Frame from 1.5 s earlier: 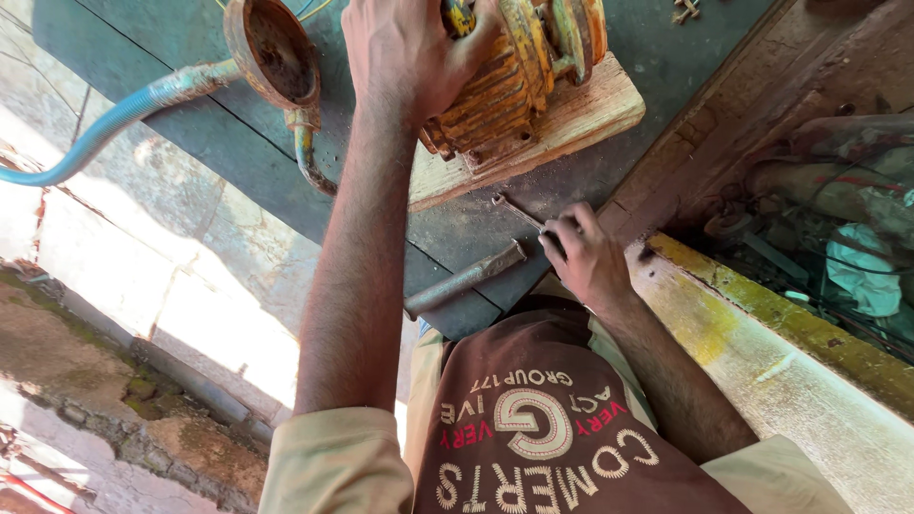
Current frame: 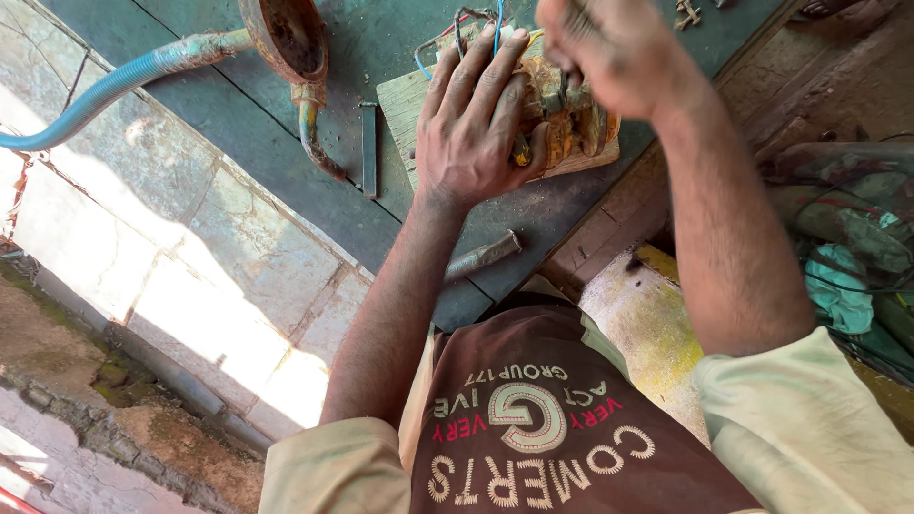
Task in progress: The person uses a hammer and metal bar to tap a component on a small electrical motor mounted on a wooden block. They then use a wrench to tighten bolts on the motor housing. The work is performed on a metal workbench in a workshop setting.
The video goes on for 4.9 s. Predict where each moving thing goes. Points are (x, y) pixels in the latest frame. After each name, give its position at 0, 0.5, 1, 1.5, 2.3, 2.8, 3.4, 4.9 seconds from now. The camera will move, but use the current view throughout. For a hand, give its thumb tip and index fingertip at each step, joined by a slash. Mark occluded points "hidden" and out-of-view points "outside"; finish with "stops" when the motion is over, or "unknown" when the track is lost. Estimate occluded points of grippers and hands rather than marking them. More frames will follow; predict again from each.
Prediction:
rusty electric motor on wooden base: (526, 107) (519, 109) (519, 107) (520, 108) (525, 113) (516, 109) (528, 114) (518, 17)
small steel wrench: (568, 64) (577, 98) (585, 128) (607, 118) hidden hidden (669, 119) outside
left hand: (535, 118)/(517, 71) (554, 139)/(521, 73) (538, 127)/(517, 69) (540, 127)/(514, 70) (544, 132)/(520, 74) (545, 125)/(516, 70) (544, 146)/(503, 66) outside/(462, 1)
right hand: (553, 10)/(564, 48) (582, 35)/(571, 78) (598, 117)/(593, 115) (587, 113)/(596, 99) (568, 93)/(572, 67) (570, 111)/(582, 90) (664, 116)/(665, 115) outside

